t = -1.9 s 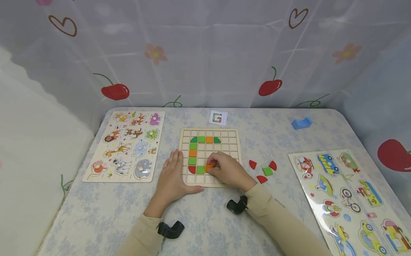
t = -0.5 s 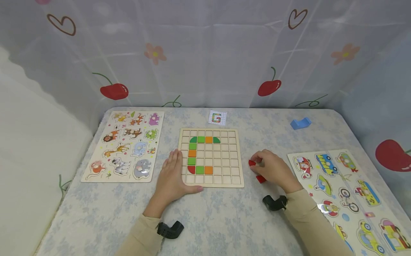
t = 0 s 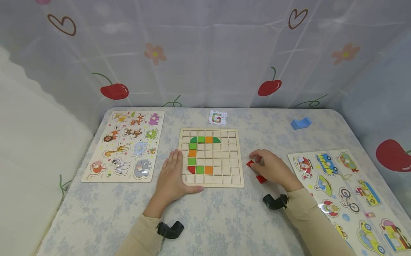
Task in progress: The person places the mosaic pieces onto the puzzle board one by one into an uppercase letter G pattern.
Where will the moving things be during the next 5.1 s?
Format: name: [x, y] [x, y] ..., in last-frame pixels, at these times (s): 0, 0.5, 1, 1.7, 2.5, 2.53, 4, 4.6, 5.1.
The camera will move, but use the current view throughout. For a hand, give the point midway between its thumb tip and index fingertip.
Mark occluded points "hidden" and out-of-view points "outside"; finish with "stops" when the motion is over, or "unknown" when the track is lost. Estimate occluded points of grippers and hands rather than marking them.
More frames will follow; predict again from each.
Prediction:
red quarter-circle mosaic tile: [250, 164] [251, 164] [228, 167] [217, 171] stops
green square mosaic tile: [267, 171] [267, 171] [267, 171] [267, 171] hidden hidden [226, 161] [217, 162] [218, 162]
right hand: [252, 163] [251, 165] [228, 167] [217, 172] [251, 168] [253, 168] [227, 161] [218, 162] [223, 161]

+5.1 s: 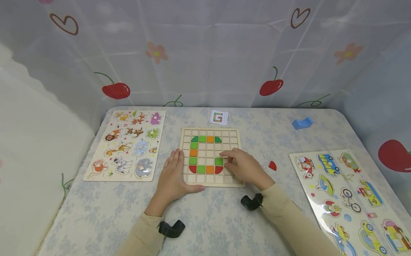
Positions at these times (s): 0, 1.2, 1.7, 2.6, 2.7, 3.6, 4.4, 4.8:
red quarter-circle mosaic tile: [272, 166] [272, 165] [254, 155] [219, 152] stops
red quarter-circle mosaic tile: [263, 179] [263, 179] [263, 179] hidden hidden [261, 179] [260, 174] [243, 160]
right hand: [224, 161] [272, 165] [255, 157] [218, 153] [217, 154] [259, 174] [260, 176] [243, 160]

